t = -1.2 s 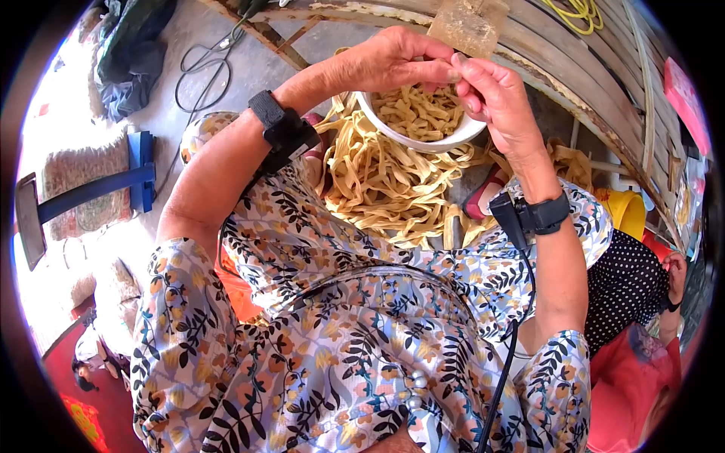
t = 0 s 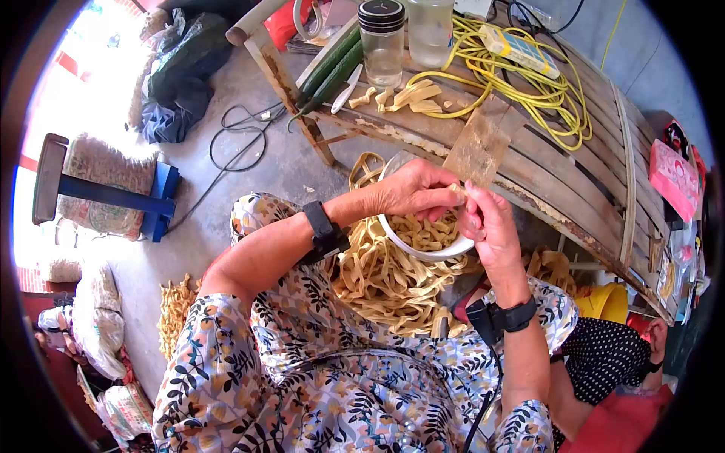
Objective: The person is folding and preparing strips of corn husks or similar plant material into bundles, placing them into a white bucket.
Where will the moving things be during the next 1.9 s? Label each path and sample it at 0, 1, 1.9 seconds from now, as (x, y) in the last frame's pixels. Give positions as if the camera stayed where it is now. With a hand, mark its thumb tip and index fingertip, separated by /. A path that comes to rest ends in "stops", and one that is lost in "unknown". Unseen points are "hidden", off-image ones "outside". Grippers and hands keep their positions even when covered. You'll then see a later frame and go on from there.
left hand: (457, 198)/(454, 208) (438, 161)/(435, 163) (447, 194)/(455, 210)
right hand: (474, 184)/(475, 209) (437, 291)/(440, 284) (429, 268)/(414, 264)

